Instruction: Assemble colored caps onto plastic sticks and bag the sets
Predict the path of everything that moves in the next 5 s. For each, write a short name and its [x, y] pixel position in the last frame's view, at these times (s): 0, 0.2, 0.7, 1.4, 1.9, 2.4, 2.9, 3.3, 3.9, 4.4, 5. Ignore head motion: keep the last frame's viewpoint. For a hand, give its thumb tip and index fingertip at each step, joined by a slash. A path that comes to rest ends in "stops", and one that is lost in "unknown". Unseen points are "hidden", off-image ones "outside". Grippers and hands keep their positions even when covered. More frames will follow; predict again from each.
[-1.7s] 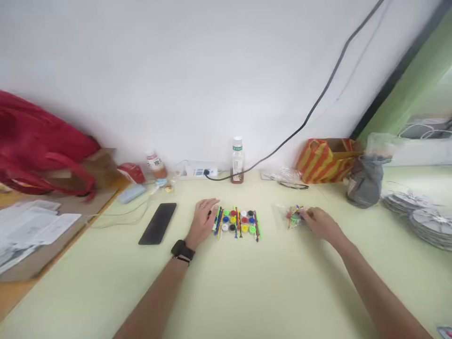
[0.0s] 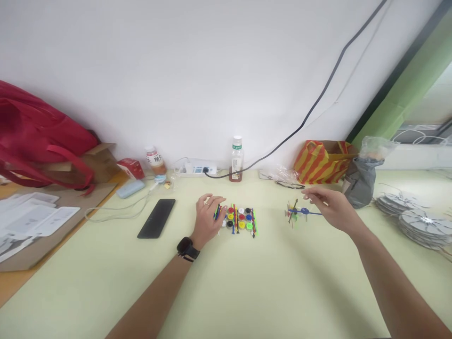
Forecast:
clear plastic bag: [293, 206] [293, 204] [316, 198] hidden hidden hidden hidden hidden hidden hidden hidden
black cap: hidden hidden [274, 219] [274, 219] [271, 214] [268, 208] [263, 212] [262, 216] [261, 213] stops
black plastic stick: hidden hidden [273, 222] [273, 222] [274, 226] [269, 209] [277, 209] stops
blue cap: [304, 211] [295, 214] [284, 218] hidden hidden hidden hidden hidden [292, 209] [273, 214] [275, 219]
blue plastic stick: [309, 212] [300, 216] [282, 220] hidden hidden hidden hidden hidden [292, 204] [275, 214] hidden
left hand: [224, 208]/[227, 201] [225, 209]/[229, 202] [227, 210]/[230, 204] [235, 211]/[240, 207] [272, 224]/[275, 224] [275, 214]/[271, 208] [269, 219]/[267, 218] [265, 221]/[264, 220] [276, 215]/[277, 207] [276, 219]/[278, 217] [276, 223]/[273, 225]
right hand: [308, 195]/[302, 195] [307, 197]/[304, 194] [333, 185]/[339, 176] [278, 211]/[275, 208] [290, 211]/[287, 212] [272, 209]/[269, 208] [275, 215]/[271, 212] [293, 214]/[297, 219] [289, 204]/[292, 209] [277, 215]/[275, 216] [285, 210]/[279, 208]

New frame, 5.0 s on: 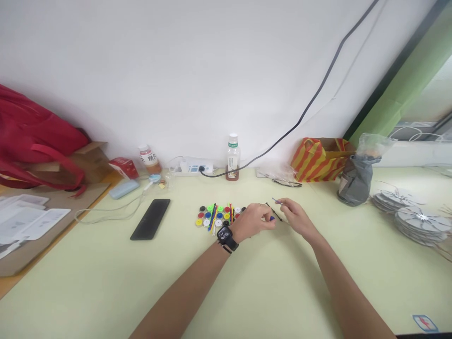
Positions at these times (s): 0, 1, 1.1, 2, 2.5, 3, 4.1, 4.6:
white cap: hidden [290, 207] [284, 206] [268, 227] [263, 224] [259, 220] hidden hidden
white plastic stick: hidden [289, 205] [287, 204] hidden hidden [280, 218] stops
yellow cap: [287, 208] [287, 208] hidden hidden hidden hidden [273, 211] [267, 224]
yellow plastic stick: hidden hidden hidden hidden hidden [285, 208] [275, 209] [284, 209]
left hand: [273, 223]/[270, 225] [267, 211]/[270, 207] [273, 213]/[277, 206] [271, 232]/[274, 230] [266, 229]/[266, 222] [264, 227]/[264, 225] [274, 219]/[278, 217] [270, 227]/[271, 228]
right hand: [282, 209]/[276, 207] [289, 210]/[285, 209] [286, 205]/[279, 203] [285, 207]/[282, 203] [277, 215]/[274, 213] [284, 211]/[282, 209] [276, 215]/[274, 216] [285, 210]/[285, 210]

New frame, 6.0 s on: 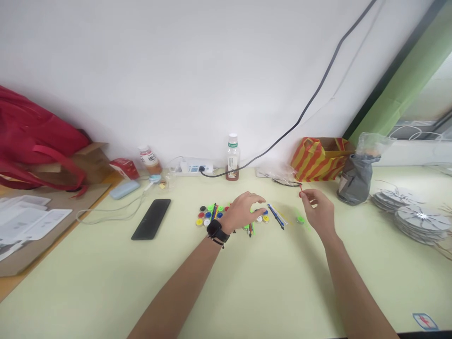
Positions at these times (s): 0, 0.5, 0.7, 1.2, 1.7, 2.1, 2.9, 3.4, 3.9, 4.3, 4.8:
red cap: hidden [269, 215] [268, 221] [264, 231] [259, 226] stops
red plastic stick: [302, 189] [271, 211] [277, 208] [277, 212] [277, 215] [277, 215] [277, 215] [277, 215] [277, 215] [277, 215] [274, 218]
green cap: [300, 219] hidden hidden hidden [303, 212] [272, 214] [275, 222] [275, 232] [269, 228] stops
green plastic stick: hidden hidden hidden hidden hidden [276, 208] [277, 217] [291, 207] [291, 208] hidden hidden
left hand: [266, 211]/[268, 204] [269, 221]/[271, 220] [267, 230]/[271, 227] [264, 235]/[266, 235] [265, 224]/[267, 218] [275, 220]/[277, 217] [276, 227]/[277, 224] [274, 236]/[278, 236] [270, 232]/[271, 232] [264, 229]/[268, 219] [264, 228]/[266, 215]
right hand: [300, 194]/[300, 196] [272, 217]/[272, 217] [275, 209]/[277, 211] [284, 207]/[286, 208] [300, 213]/[299, 214] [275, 217]/[276, 215] [278, 223]/[277, 223] [291, 210]/[290, 209] [296, 212]/[296, 213] [292, 214]/[291, 215] [275, 215]/[275, 216]

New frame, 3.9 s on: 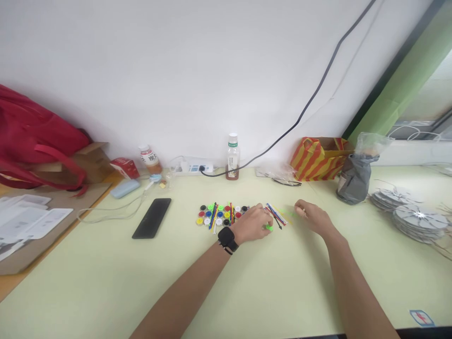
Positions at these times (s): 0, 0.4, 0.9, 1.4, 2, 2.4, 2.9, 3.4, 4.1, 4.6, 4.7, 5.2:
red cap: [259, 225] [259, 225] [259, 225] [259, 225] [259, 225] [259, 225] [259, 225] [259, 225] [259, 225] [259, 225] [261, 229] [244, 250]
green plastic stick: [290, 208] hidden hidden hidden [272, 217] stops
left hand: [270, 231]/[270, 231] [264, 228]/[268, 218] [264, 228]/[266, 215] [238, 201]/[240, 192] [167, 196]/[187, 193] [187, 200]/[189, 208] [230, 239]/[219, 248] [241, 253]/[229, 256] [240, 248]/[228, 256] [237, 248]/[226, 253] [238, 248]/[227, 253] [244, 256]/[246, 248]
right hand: [296, 211]/[296, 212] [292, 213]/[290, 215] [275, 214]/[275, 216] [269, 217]/[268, 218] [294, 196]/[282, 195] [287, 199]/[281, 202] [274, 211]/[274, 215] [274, 213]/[273, 216] [279, 221]/[277, 226] [266, 231]/[260, 229] [265, 234]/[263, 234] [272, 224]/[268, 224]

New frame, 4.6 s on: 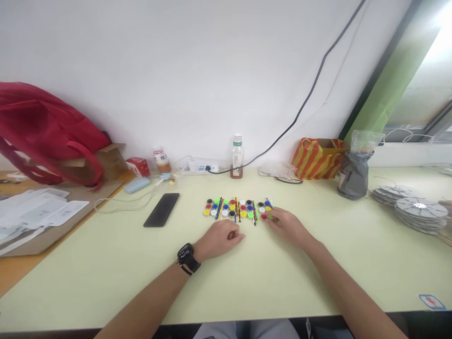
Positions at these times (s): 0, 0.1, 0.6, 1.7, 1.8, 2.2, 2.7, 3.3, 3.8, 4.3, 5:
red cap: [263, 217] [265, 220] [249, 237] stops
red plastic stick: hidden hidden hidden hidden hidden [275, 208] [278, 202] [250, 233] stops
left hand: [242, 235]/[231, 239] [243, 235]/[232, 240] [249, 241]/[251, 236] [250, 240]/[249, 238] [250, 240]/[249, 238] [250, 240]/[250, 238] [250, 240]/[249, 222] [243, 234]/[243, 239] [247, 238]/[254, 236] [242, 226]/[245, 220] [238, 222]/[242, 218]
right hand: [270, 220]/[264, 220] [269, 223]/[268, 224] [275, 214]/[272, 215] [277, 212]/[272, 210] [277, 212]/[272, 210] [275, 208]/[273, 210] [280, 201]/[278, 206] [255, 231]/[254, 230] [253, 231]/[257, 231] [259, 231]/[255, 227] [250, 239]/[246, 239]

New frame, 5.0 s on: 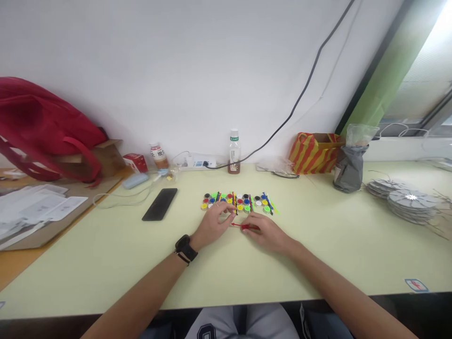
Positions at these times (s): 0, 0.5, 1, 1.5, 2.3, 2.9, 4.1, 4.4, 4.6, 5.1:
red cap: [244, 227] [254, 215] [293, 203] stops
red plastic stick: [242, 226] [252, 213] [293, 202] stops
green cap: [266, 209] [266, 209] [266, 209] [266, 209] [266, 208] [246, 231] stops
green plastic stick: [273, 205] [273, 205] [273, 205] [272, 205] [272, 207] [254, 222] [247, 222] [247, 226] stops
left hand: [234, 214]/[237, 211] [236, 217]/[238, 216] [237, 223]/[239, 226] [238, 224]/[239, 227] [236, 224]/[238, 226] [238, 222]/[240, 225] [240, 221]/[237, 229] [239, 225]/[236, 231] [240, 229]/[239, 229] [245, 238]/[246, 233]
right hand: [245, 231]/[241, 231] [256, 215]/[253, 215] [293, 202]/[294, 205] [276, 205]/[273, 207] [270, 210]/[270, 210] [250, 227]/[250, 230] [254, 222]/[258, 222] [252, 230]/[260, 230] [251, 232]/[259, 233] [254, 230]/[256, 232]

